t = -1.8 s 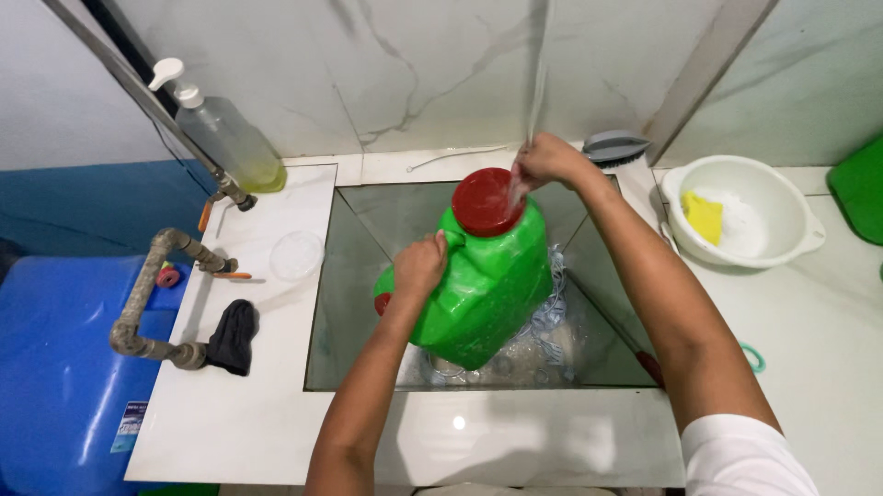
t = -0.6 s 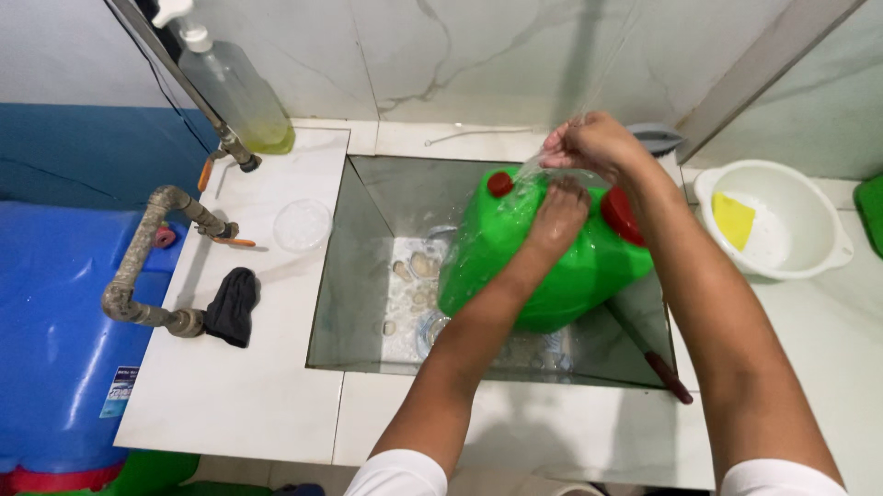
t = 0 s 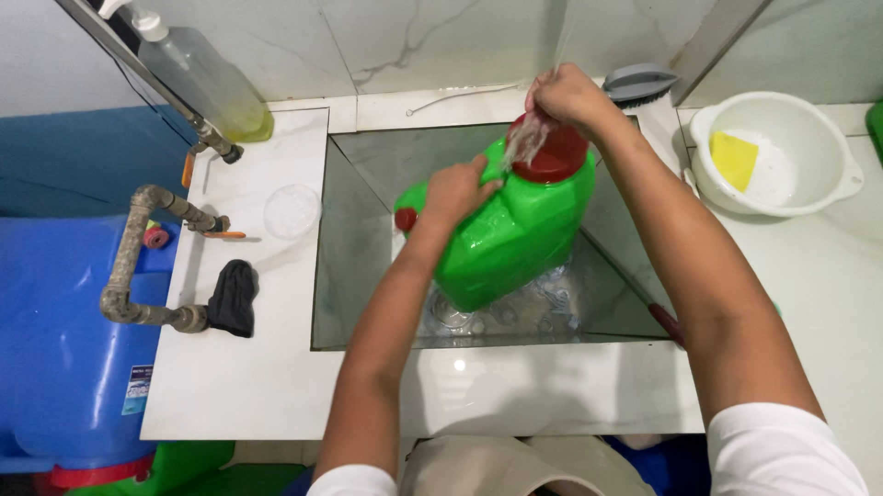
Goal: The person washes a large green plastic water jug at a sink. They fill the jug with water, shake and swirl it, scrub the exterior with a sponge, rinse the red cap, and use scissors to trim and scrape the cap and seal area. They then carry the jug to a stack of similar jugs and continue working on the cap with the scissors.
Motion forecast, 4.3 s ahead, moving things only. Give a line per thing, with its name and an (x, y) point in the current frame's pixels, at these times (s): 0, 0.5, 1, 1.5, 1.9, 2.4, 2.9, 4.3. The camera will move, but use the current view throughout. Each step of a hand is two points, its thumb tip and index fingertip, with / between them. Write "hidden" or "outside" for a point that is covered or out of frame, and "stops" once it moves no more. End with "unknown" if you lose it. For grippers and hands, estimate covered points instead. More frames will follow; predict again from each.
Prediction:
green plastic water jug: (499, 227) (500, 235) (529, 238) (526, 241) (509, 245) (524, 254) (531, 246) (496, 228)
large red screw cap: (546, 147) (545, 164) (600, 209) (599, 195) (603, 163) (511, 137) (529, 116) (768, 301)
left hand: (502, 184)/(479, 169) (521, 205)/(503, 190) (538, 215)/(527, 198) (529, 210)/(519, 195) (497, 228)/(492, 213) (520, 253)/(516, 236) (529, 240)/(528, 220) (500, 188)/(476, 175)
right hand: (537, 93)/(529, 106) (499, 108)/(544, 81) (563, 178)/(580, 163) (560, 212)/(570, 146) (593, 148)/(570, 118) (546, 97)/(541, 83) (565, 87)/(551, 100) (622, 170)/(620, 166)

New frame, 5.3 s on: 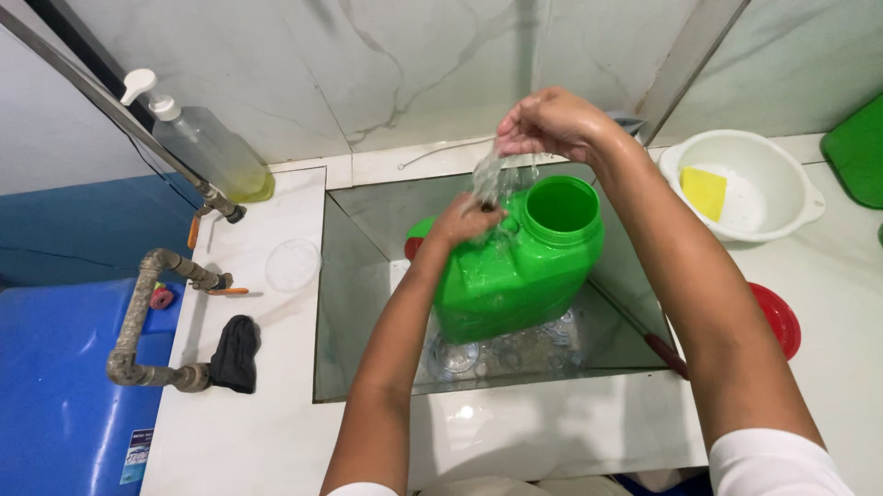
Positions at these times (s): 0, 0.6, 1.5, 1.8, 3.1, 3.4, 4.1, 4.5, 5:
green plastic water jug: (513, 269) (506, 273) (383, 168) (402, 220) (410, 187) (477, 173) (558, 182) (571, 188) (582, 194)
orange valve lever: (229, 291) (229, 291) (229, 291) (229, 291) (229, 291) (229, 291) (207, 271) (209, 275) (212, 279)
left hand: (509, 212)/(496, 214) (421, 249)/(420, 245) (217, 280)/(251, 268) (235, 309)/(271, 298) (253, 282)/(274, 272) (263, 162)/(267, 131) (195, 235)/(210, 237) (188, 247)/(168, 242) (201, 258)/(155, 251)
right hand: (521, 115)/(508, 129) (498, 229)/(499, 186) (514, 44)/(528, 28) (491, 93)/(503, 76) (497, 71)/(530, 77) (550, 157)/(535, 158) (511, 236)/(498, 234) (512, 241)/(502, 235) (512, 255)/(504, 246)

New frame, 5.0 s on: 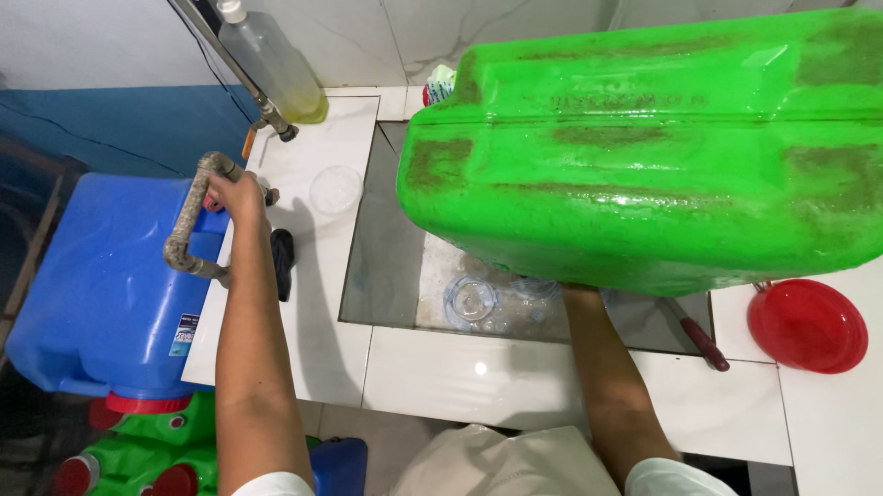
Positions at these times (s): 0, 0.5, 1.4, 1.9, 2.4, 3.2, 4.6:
green plastic water jug: (648, 158) (648, 153) (618, 120) (556, 239) (522, 240) (403, 244) outside
large red screw cap: (807, 325) (807, 325) (807, 325) (807, 325) (814, 327) (558, 135) (27, 450)
orange valve lever: (257, 189) (259, 194) (274, 205) stops
left hand: (250, 168)/(209, 155) (296, 201)/(261, 171) (311, 153)/(318, 139) (523, 217)/(534, 180) (504, 226)/(499, 212) (335, 219)/(305, 231) outside
right hand: (556, 214)/(549, 204) (549, 215)/(546, 201) (618, 185)/(625, 164) (570, 220)/(573, 181) (737, 313)/(785, 311) (569, 178)/(546, 170) (19, 386)/(41, 381)

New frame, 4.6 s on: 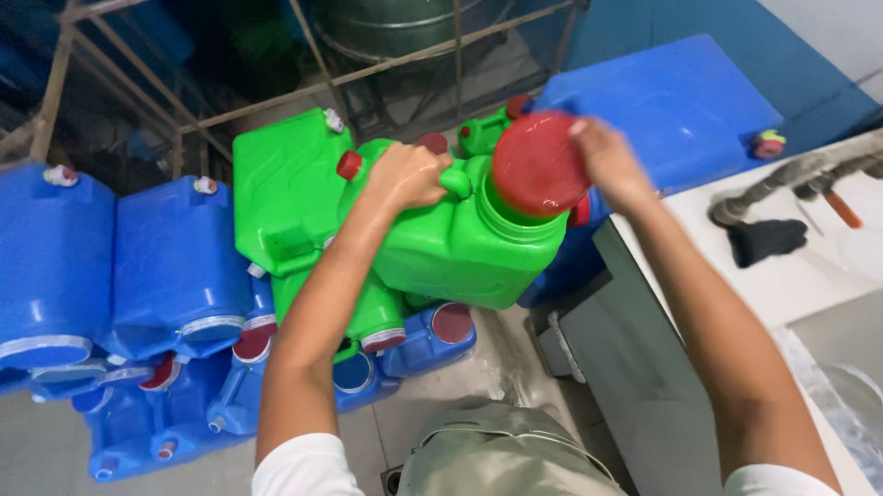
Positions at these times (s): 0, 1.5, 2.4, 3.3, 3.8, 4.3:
green plastic water jug: (448, 227) (474, 93) (528, 128) (519, 94) hidden hidden
large red screw cap: (542, 164) (409, 75) (467, 128) (464, 96) hidden hidden
green plastic water jug with sealed cap: hidden (394, 182) (394, 182) (419, 147) (458, 26) outside
left hand: (440, 185)/(441, 170) (435, 113)/(432, 108) (485, 150)/(480, 153) (418, 139)/(416, 143) (398, 52)/(394, 39) outside
right hand: (577, 126)/(569, 133) (531, 53)/(535, 55) (508, 116)/(512, 114) (537, 71)/(540, 56) outside outside

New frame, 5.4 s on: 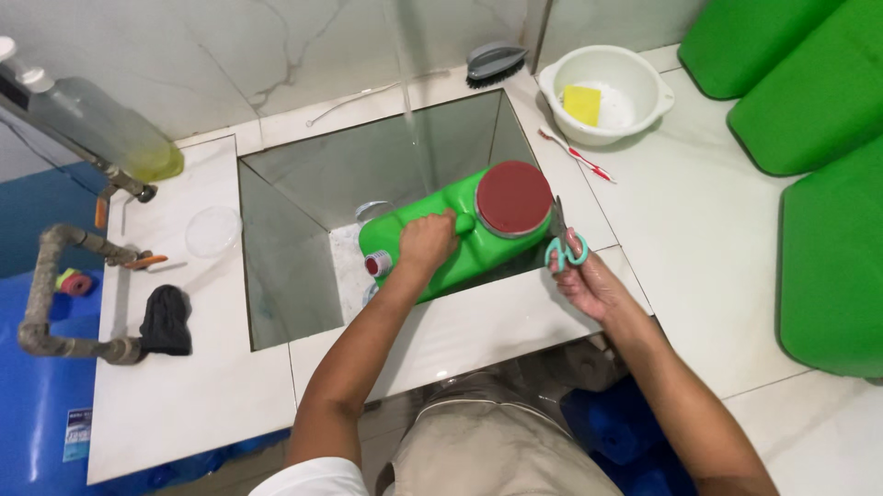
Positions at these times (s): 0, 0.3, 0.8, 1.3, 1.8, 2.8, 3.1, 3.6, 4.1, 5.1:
green plastic water jug with sealed cap: (453, 237) (446, 233) (442, 226) (470, 241) (474, 242) stops
teal-handled scissors: (563, 240) (558, 235) (546, 216) (550, 228) (551, 195) (555, 199) (546, 221) (547, 226) (547, 217) (525, 192)
left hand: (449, 233)/(443, 225) (444, 225)/(438, 219) (442, 222)/(436, 217) (473, 238)/(473, 238) (500, 232)/(500, 235) (507, 236)/(508, 242) (508, 240)/(509, 245) (503, 239)/(505, 245) (503, 244)/(504, 250) (499, 246)/(499, 251)
right hand: (578, 227)/(562, 259) (580, 217)/(546, 237) (562, 200)/(530, 207) (548, 213)/(558, 251) (530, 192)/(573, 216) (534, 199)/(564, 207) (538, 202)/(544, 235) (547, 207)/(543, 249) (545, 196)/(541, 234) (539, 207)/(544, 188)

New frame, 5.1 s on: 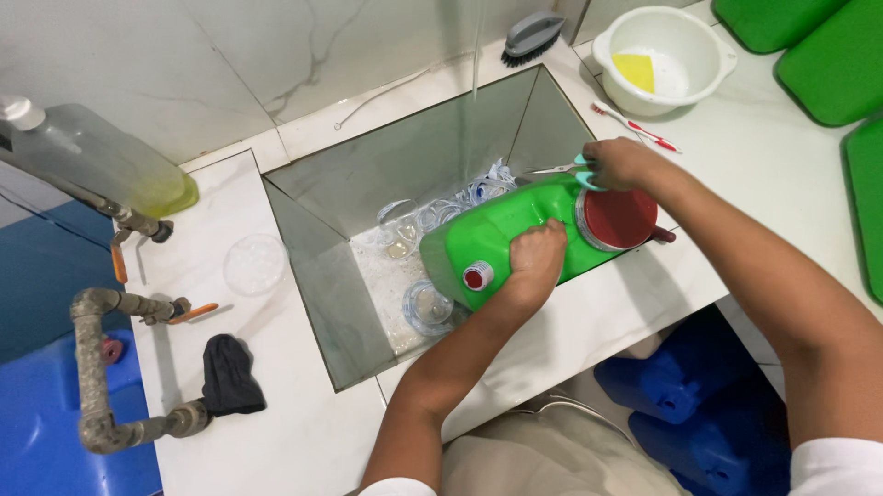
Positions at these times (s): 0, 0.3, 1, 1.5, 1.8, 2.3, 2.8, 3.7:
teal-handled scissors: (570, 169) (566, 168) (563, 156) (566, 156) (576, 162) (590, 159) (600, 156) (653, 189)
left hand: (547, 230)/(548, 236) (541, 238)/(541, 237) (566, 183)/(561, 190) (551, 189)/(537, 196) (554, 186)/(539, 192) (549, 195)/(539, 207) (575, 221)/(557, 209) (588, 186)/(574, 178)
right hand: (589, 184)/(589, 163) (579, 182)/(581, 170) (576, 178)/(579, 170) (575, 174)/(573, 168) (578, 174)/(576, 169) (576, 172)/(593, 171) (588, 157)/(581, 161) (640, 180)/(632, 180)

